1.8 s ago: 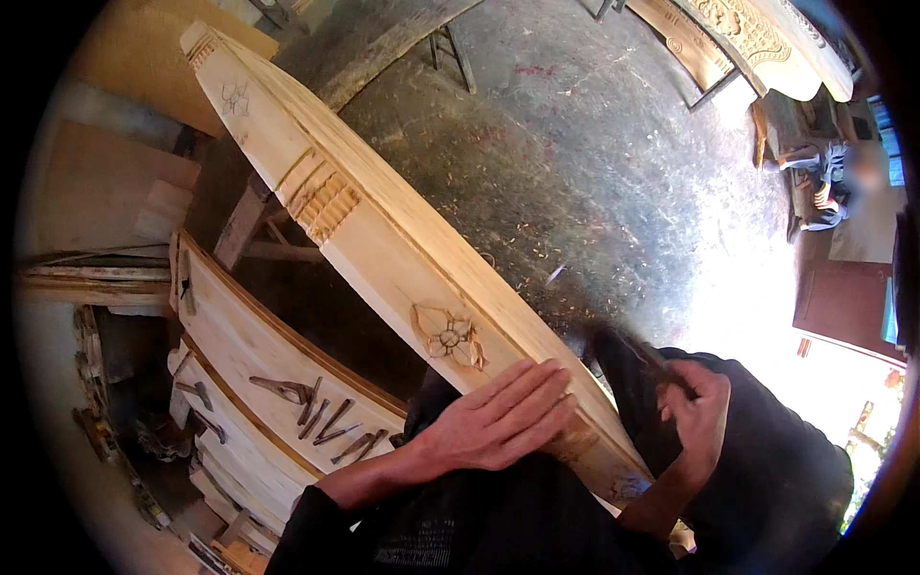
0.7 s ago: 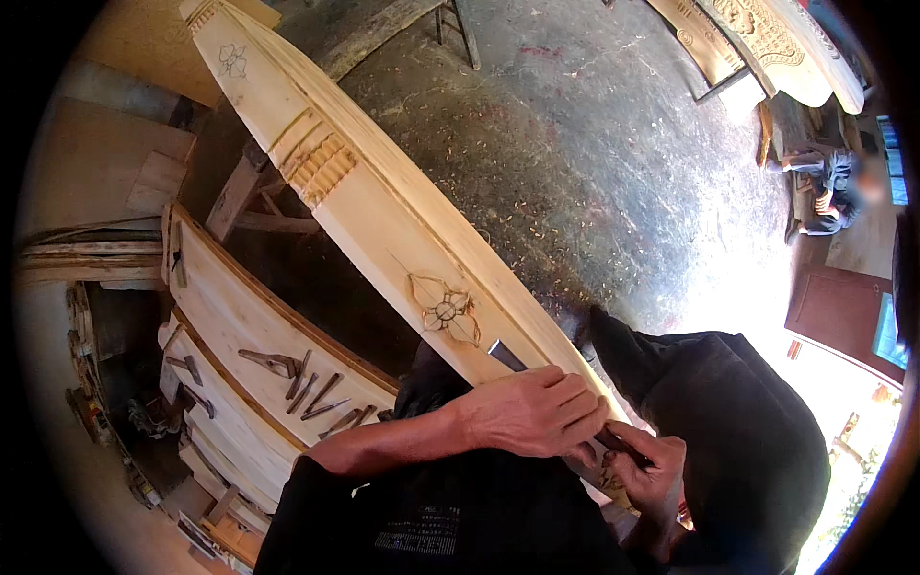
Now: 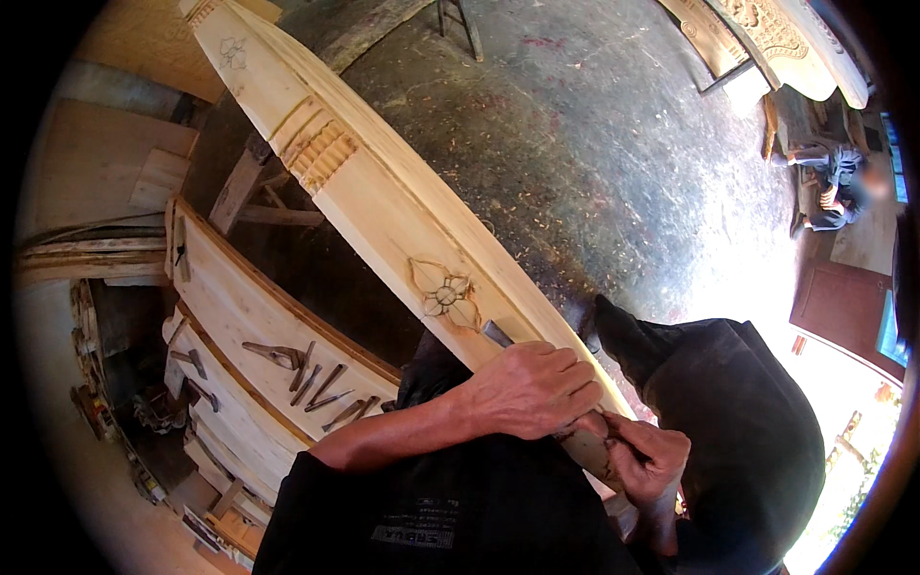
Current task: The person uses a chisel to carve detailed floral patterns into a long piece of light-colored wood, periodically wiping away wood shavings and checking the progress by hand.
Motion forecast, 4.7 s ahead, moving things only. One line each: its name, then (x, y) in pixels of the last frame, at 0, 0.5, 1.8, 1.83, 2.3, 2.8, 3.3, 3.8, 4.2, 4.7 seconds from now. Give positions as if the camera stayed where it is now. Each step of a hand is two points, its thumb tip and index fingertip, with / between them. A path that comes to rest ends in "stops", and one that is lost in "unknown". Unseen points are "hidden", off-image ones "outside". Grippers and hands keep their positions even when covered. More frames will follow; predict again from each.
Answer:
long dark metal chisel: (569, 392) (568, 393) (569, 392) (569, 391) (558, 387) (559, 389) (591, 345) (596, 356) (592, 348) (591, 343)
left hand: (581, 417)/(571, 396) (585, 419)/(572, 397) (593, 408)/(574, 393) (595, 408)/(575, 393) (592, 403)/(567, 392) (591, 414)/(566, 397) (614, 373)/(599, 349) (607, 375)/(618, 341) (612, 375)/(617, 336) (615, 365)/(606, 342)
right hand: (613, 442)/(609, 419) (613, 445)/(611, 423) (609, 440)/(605, 424) (609, 439)/(605, 423) (600, 439)/(597, 421) (598, 450)/(596, 434) (651, 374)/(643, 349) (651, 380)/(646, 352) (655, 376)/(647, 350) (651, 366)/(641, 343)

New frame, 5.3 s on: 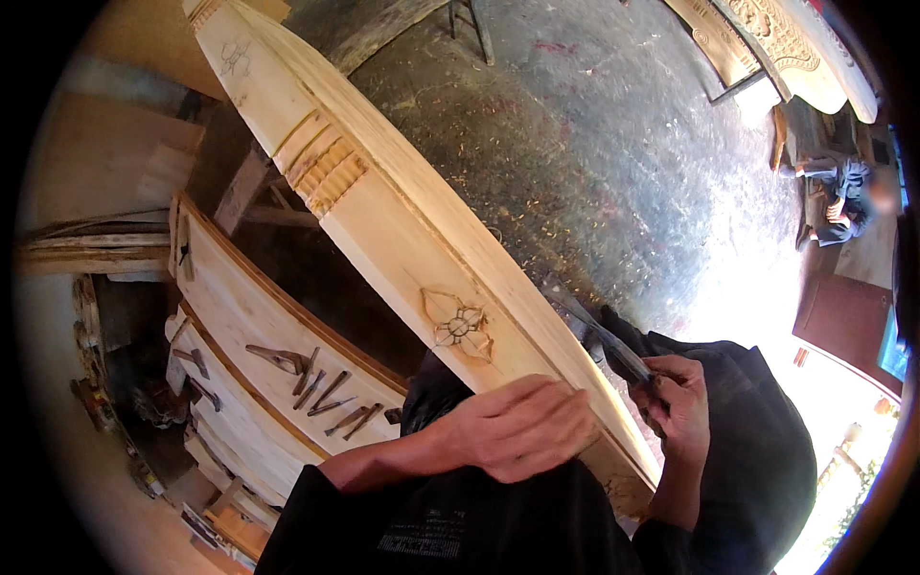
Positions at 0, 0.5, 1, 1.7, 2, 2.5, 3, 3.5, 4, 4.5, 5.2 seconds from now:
long dark metal chisel: (615, 345) (602, 377) (601, 388) (605, 382) (603, 372) (616, 376) (615, 362) (614, 360) (619, 343) (617, 327) (624, 331)
left hand: (569, 429)/(577, 403) (586, 467)/(601, 426) (603, 409)/(616, 377) (616, 402)/(608, 381) (623, 394)/(609, 373) (609, 389)/(639, 351) (616, 381)/(635, 338) (619, 376)/(632, 336) (615, 360)/(633, 321) (614, 342)/(628, 308) (607, 356)/(646, 296)
right hand: (651, 383)/(637, 364) (663, 408)/(654, 382) (660, 421)/(654, 395) (670, 408)/(659, 384) (672, 390)/(661, 365) (685, 394)/(676, 370) (683, 379)/(673, 354) (684, 374)/(673, 351) (690, 347)/(676, 328) (688, 322)/(672, 304) (701, 334)/(685, 315)

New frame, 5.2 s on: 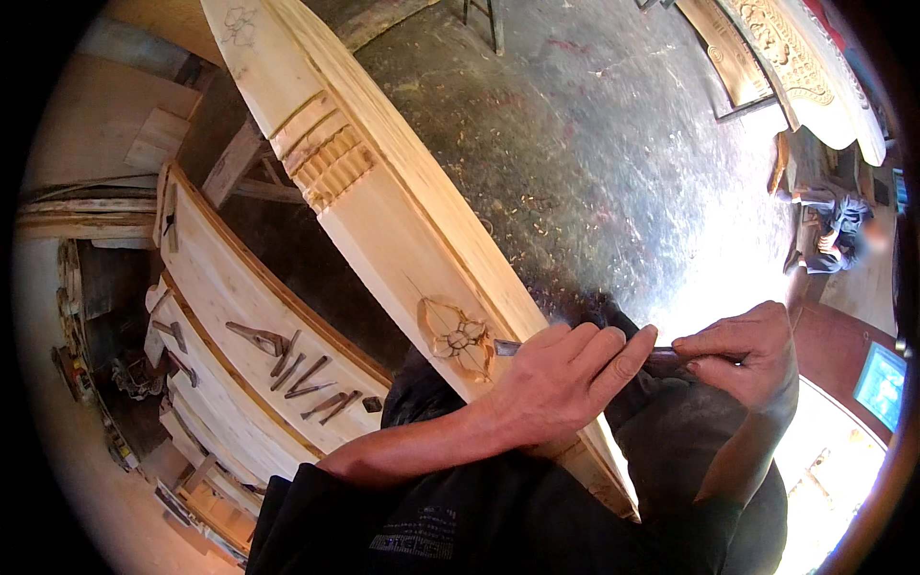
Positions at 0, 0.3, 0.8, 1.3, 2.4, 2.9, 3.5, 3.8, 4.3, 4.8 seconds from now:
long dark metal chisel: (622, 354) (621, 349) (624, 338) (626, 335) (621, 309) (628, 297) (627, 288) (620, 281) (633, 375) (629, 353)
left hand: (602, 376)/(649, 323) (600, 369)/(645, 318) (599, 362)/(648, 304) (600, 361)/(648, 307) (596, 344)/(634, 276) (614, 317)/(625, 264) (607, 307)/(619, 257) (600, 304)/(610, 251) (593, 384)/(640, 341) (606, 370)/(644, 327)
right hand: (696, 364)/(683, 344) (694, 355)/(681, 335) (701, 333)/(678, 318) (700, 333)/(681, 317) (685, 292)/(675, 281) (790, 197)/(721, 184) (834, 109)/(711, 145) (814, 90)/(691, 138) (859, 228)/(768, 235) (694, 370)/(684, 325)

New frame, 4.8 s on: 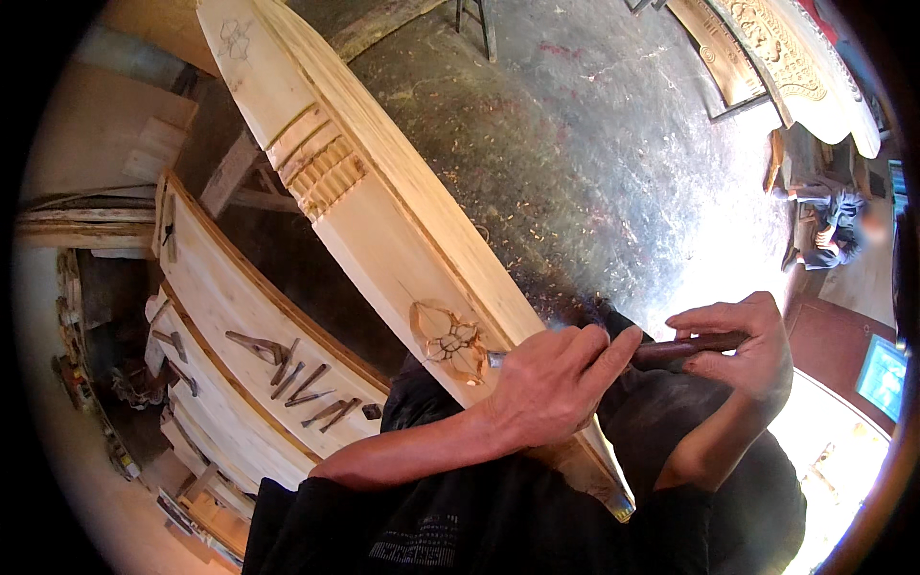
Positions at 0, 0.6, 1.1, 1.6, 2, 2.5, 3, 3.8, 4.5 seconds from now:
long dark metal chisel: (621, 354) (677, 217) (598, 379) (592, 404) (589, 404) (592, 407) (596, 393) (608, 376) (592, 411)
left hand: (599, 371)/(635, 326) (521, 443)/(525, 395) (588, 441)/(623, 404) (589, 415)/(618, 382) (597, 424)/(614, 388) (595, 425)/(617, 391) (610, 414)/(613, 387) (596, 382)/(638, 348) (600, 427)/(618, 395)
right hand: (688, 368)/(676, 324) (727, 304)/(722, 276) (661, 416)/(657, 387) (653, 435)/(649, 409) (647, 435)/(645, 412) (648, 437)/(646, 415) (655, 420)/(653, 396) (677, 395)/(675, 366) (652, 447)/(650, 423)

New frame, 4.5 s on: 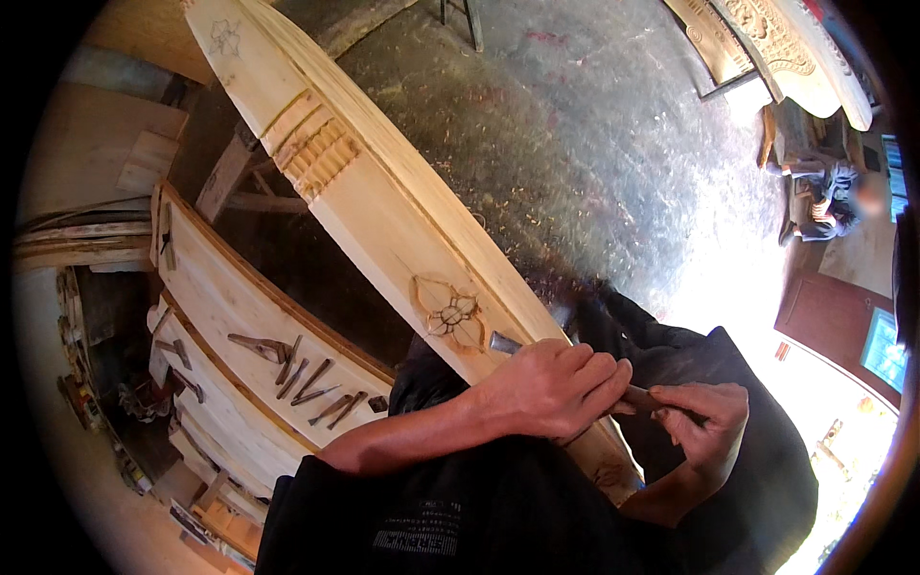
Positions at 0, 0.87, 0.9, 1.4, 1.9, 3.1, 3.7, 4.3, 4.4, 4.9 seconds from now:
long dark metal chisel: (599, 382) (599, 380) (598, 380) (599, 383) (600, 375) (592, 368) (611, 329) (613, 325) (613, 311) (597, 260)
left hand: (609, 398)/(625, 363) (611, 396)/(620, 365) (612, 396)/(620, 365) (616, 400)/(622, 366) (618, 390)/(617, 364) (610, 383)/(616, 350) (621, 343)/(637, 300) (626, 337)/(639, 294) (624, 327)/(636, 283) (592, 276)/(602, 223)
right hand: (663, 416)/(658, 391) (668, 414)/(660, 389) (667, 412)/(659, 388) (665, 415)/(661, 391) (663, 397)/(658, 376) (654, 393)/(652, 370) (683, 338)/(671, 318) (684, 327)/(671, 309) (684, 312)/(672, 295) (652, 220)/(646, 220)

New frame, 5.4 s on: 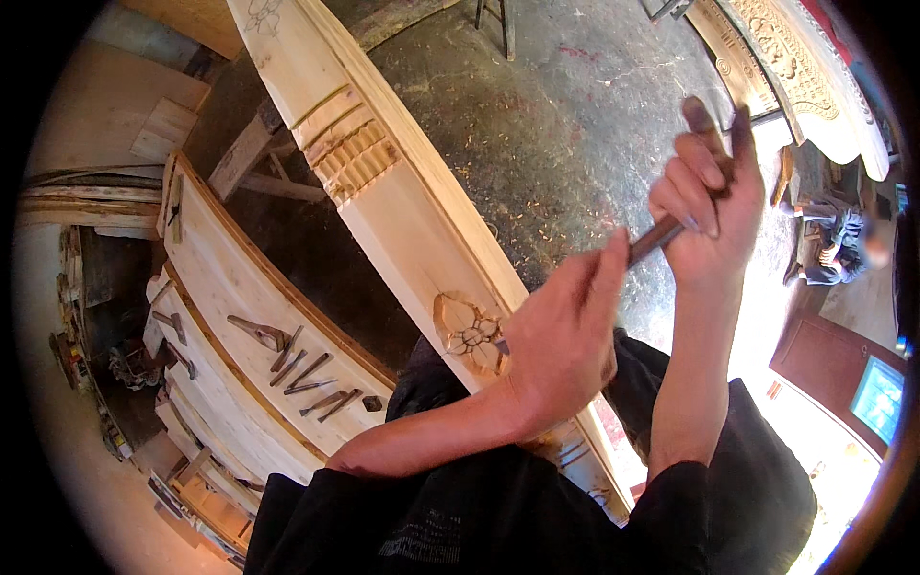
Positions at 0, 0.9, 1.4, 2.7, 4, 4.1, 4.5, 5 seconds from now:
long dark metal chisel: (621, 260) (600, 238) (613, 246) (569, 384) (562, 389) (555, 400) (601, 418) (641, 387)
left hand: (608, 299)/(617, 229) (627, 292)/(592, 205) (635, 306)/(611, 219) (563, 396)/(551, 335) (562, 391)/(535, 342) (562, 391)/(527, 339) (566, 395)/(560, 350) (564, 403)/(578, 354)
right hand: (746, 116)/(688, 104) (697, 69)/(650, 93) (723, 99)/(693, 117) (622, 462)/(641, 433) (547, 470)/(586, 452) (533, 508)/(581, 454) (662, 571)/(644, 490) (763, 390)/(701, 405)

